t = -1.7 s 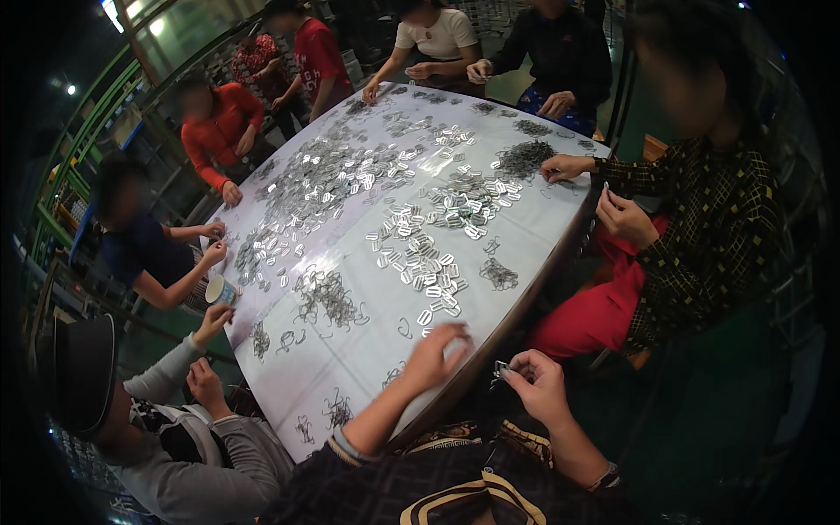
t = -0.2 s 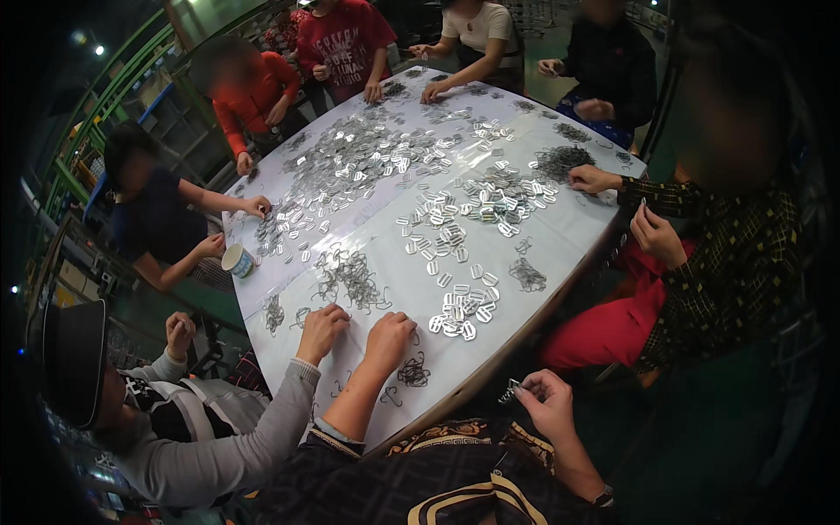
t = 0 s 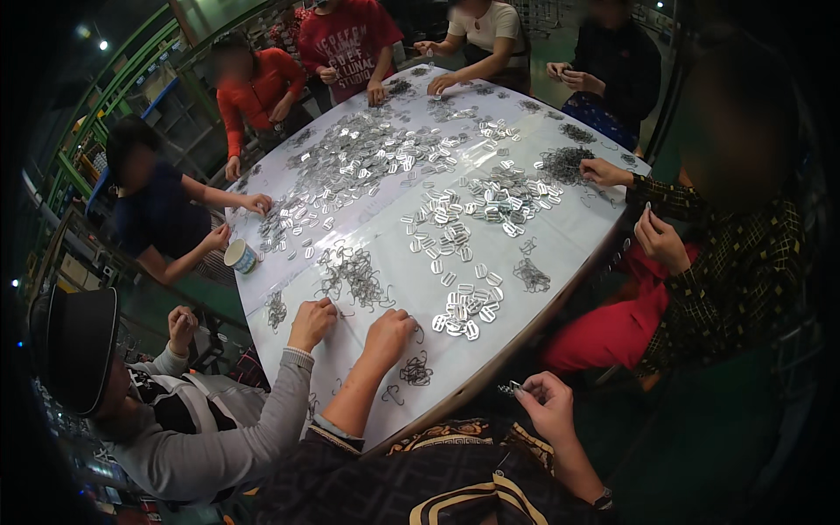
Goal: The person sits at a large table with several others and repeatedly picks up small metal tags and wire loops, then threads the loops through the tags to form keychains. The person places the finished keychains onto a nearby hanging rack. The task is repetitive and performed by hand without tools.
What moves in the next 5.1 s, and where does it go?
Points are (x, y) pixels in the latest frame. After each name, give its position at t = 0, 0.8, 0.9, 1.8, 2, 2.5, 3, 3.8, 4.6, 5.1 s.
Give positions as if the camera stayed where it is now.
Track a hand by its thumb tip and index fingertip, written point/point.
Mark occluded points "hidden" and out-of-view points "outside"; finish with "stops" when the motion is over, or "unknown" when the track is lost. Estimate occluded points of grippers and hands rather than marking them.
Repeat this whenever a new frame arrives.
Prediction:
slotted silver metal tag: hidden hidden hidden hidden hidden hidden hidden (488, 304) (508, 369) (505, 377)
left hand: (408, 330)/(411, 329) (422, 331)/(419, 331) (421, 331)/(419, 330) (475, 382)/(476, 378) (489, 394)/(489, 390) (492, 396)/(488, 391) (493, 396)/(491, 390) (498, 411)/(505, 400) (500, 391)/(496, 385) (494, 393)/(493, 384)
right hand: (518, 392)/(524, 390) (508, 394)/(513, 392) (506, 395)/(512, 392) (502, 392)/(508, 388) (503, 394)/(509, 390) (504, 396)/(508, 391) (503, 400)/(506, 394) (484, 316)/(491, 311) (515, 375)/(514, 371) (513, 381)/(513, 377)

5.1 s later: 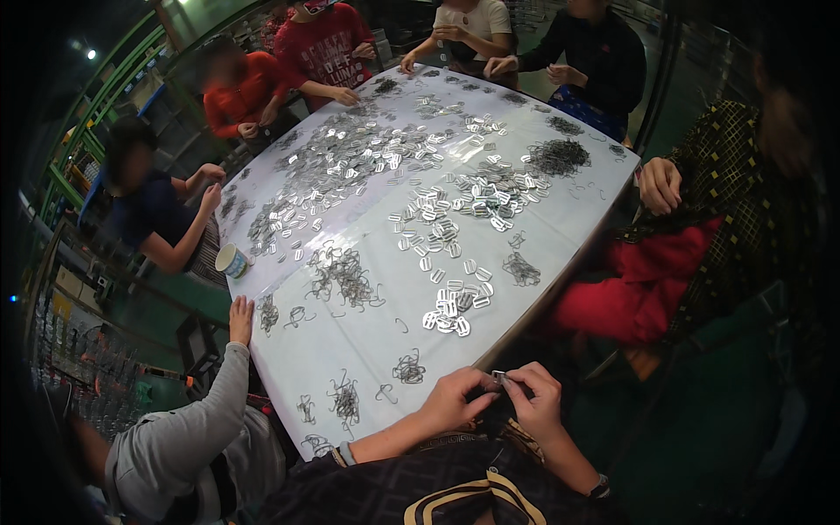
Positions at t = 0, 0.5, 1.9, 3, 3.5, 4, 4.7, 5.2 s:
chain of metal tags and wire hooks: (499, 379) (505, 380) (478, 386) hidden (505, 405) (505, 399) (506, 398) (507, 406)
left hand: (489, 392)/(488, 382) (398, 333)/(398, 333) (470, 375)/(465, 375) (493, 394)/(494, 387) (501, 398)/(503, 390) stops
right hand: (507, 379)/(507, 375) (513, 378)/(514, 375) (483, 392)/(485, 387) unknown

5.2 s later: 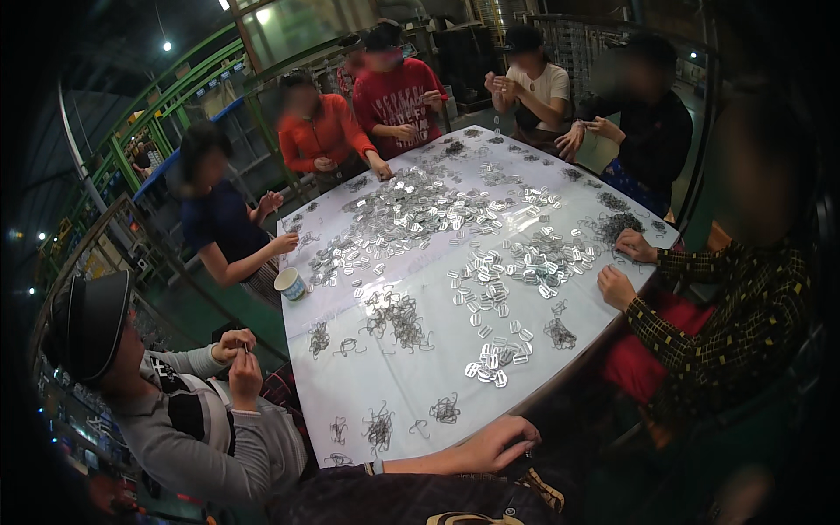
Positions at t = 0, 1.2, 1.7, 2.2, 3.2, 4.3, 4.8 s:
chain of metal tags and wire hooks: (529, 451) hidden hidden hidden (525, 434) (540, 424) (553, 427)
slotted silver metal tag: hidden hidden hidden hidden (529, 386) (555, 417) (560, 419)
tangled bunch of wire hooks: hidden hidden hidden hidden hidden (404, 327) (424, 348)
left hand: (528, 446)/(532, 439) (530, 446)/(533, 440) (530, 446)/(533, 441) (527, 447)/(530, 441) (527, 438)/(530, 431) (454, 352)/(445, 335) (424, 359)/(425, 351)
right hand: (472, 70)/(470, 61) (482, 77)/(474, 62) (473, 71)/(459, 53) (759, 404)/(777, 351) (532, 382)/(533, 385) (557, 416)/(560, 418) (562, 418)/(565, 421)

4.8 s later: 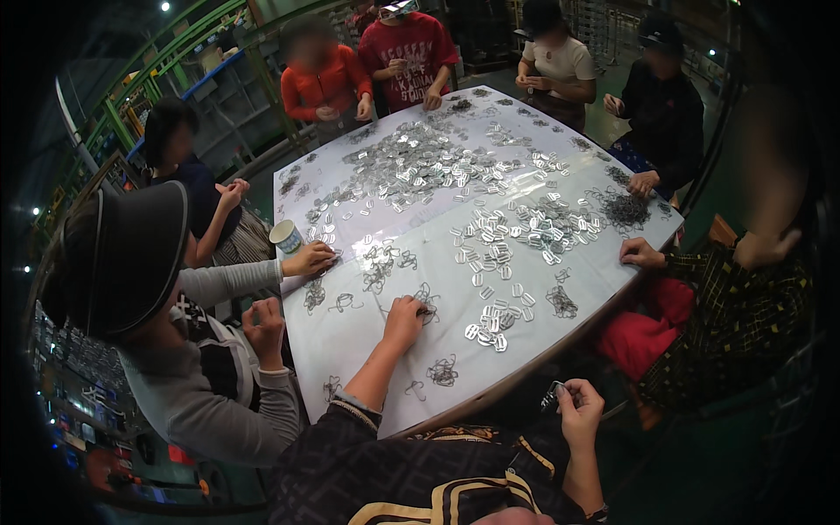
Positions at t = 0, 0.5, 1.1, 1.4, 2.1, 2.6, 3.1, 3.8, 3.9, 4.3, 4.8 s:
chain of metal tags and wire hooks: (550, 396) (542, 401) (542, 406) (531, 407) (532, 420) (521, 413) (528, 423) (530, 410) (529, 410) (519, 413) (514, 411)
tangled bunch of wire hooks: (423, 306) (414, 314) (418, 312) (411, 312) (411, 315) (405, 319) (403, 319) (396, 320) stops
thin wire hook: hidden hidden hidden hidden hidden hidden hidden (432, 300) (439, 298) (442, 297) (518, 403)
left hand: (421, 317)/(423, 309) (394, 304)/(397, 298) (409, 315)/(406, 311) (423, 328)/(420, 322) (430, 330)/(424, 327) (430, 333)/(426, 329) (434, 335)/(431, 324) (421, 300)/(422, 300) (426, 302)/(426, 304) (436, 303)/(436, 301) (513, 406)/(513, 398)
right hand: (559, 388)/(562, 392) (558, 395)/(561, 399) (553, 400)/(556, 401) (545, 399)/(549, 401) (536, 412)/(541, 411) (535, 406)/(539, 406) (544, 412)/(548, 414) (545, 409)/(548, 409) (543, 409)/(547, 410) (530, 409)/(533, 410) (522, 409)/(527, 406)

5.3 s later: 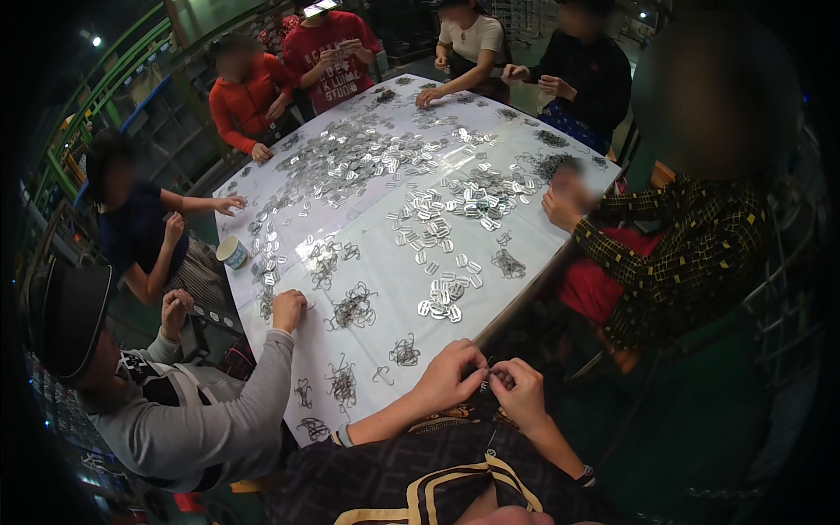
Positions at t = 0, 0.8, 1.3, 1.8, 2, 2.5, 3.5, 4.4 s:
chain of metal tags and wire hooks: (487, 379) (490, 378) (472, 389) (475, 377) (478, 374) (495, 370) (494, 372) (487, 369)
slotted silver metal tag: hidden hidden (478, 280) (489, 323) (499, 347) (501, 360) (503, 363) hidden
left hand: (480, 372)/(478, 367) (481, 383)/(484, 376) (485, 386)/(487, 379) (485, 376)/(485, 368) (490, 375)/(489, 368) (482, 375)/(482, 368) (388, 321)/(387, 322) (480, 368)/(483, 364)
right hand: (491, 376)/(494, 371) (505, 365)/(508, 363) (477, 287)/(484, 279) (487, 320)/(489, 323) (500, 344)/(501, 347) (504, 362)/(508, 363) (506, 367)/(510, 365) (488, 375)/(494, 370)

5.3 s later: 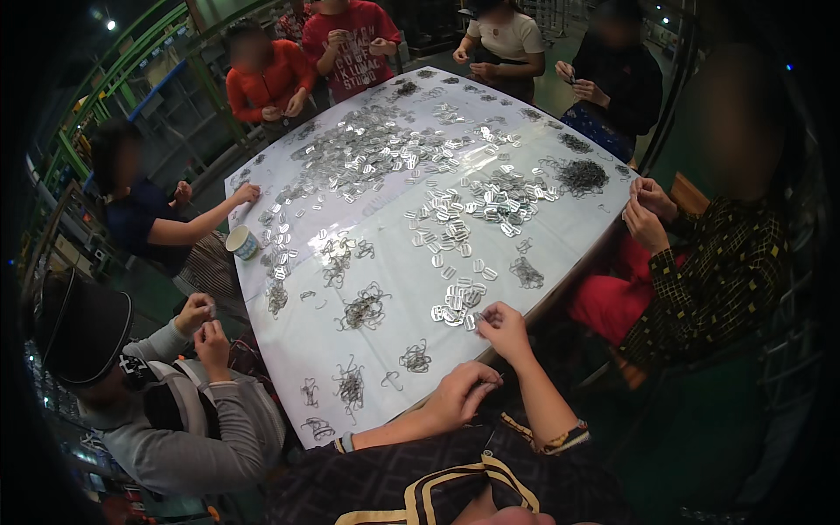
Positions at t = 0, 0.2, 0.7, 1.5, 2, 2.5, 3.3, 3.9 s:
chain of metal tags and wire hooks: (483, 385) (486, 379) (501, 377) (509, 377) (506, 378) (507, 380) (504, 383) (507, 374)
slotted silver metal tag: (476, 322) (503, 343) (507, 370) (520, 374) (517, 374) hidden hidden hidden
thin wire hook: hidden hidden hidden hidden hidden hidden (397, 291) (483, 370)
left hand: (488, 386)/(492, 380) (488, 381)/(493, 375) (494, 385)/(497, 376) (358, 307)/(363, 301) (378, 294)/(378, 297) (381, 292)/(380, 294) (386, 299)/(386, 300) (475, 364)/(476, 361)
right hand: (478, 324)/(481, 320) (502, 350)/(501, 345) (506, 372)/(507, 368) (520, 378)/(521, 374) (516, 377)/(519, 374) (513, 375)/(519, 375) (516, 382)/(521, 381) (509, 377)/(514, 377)

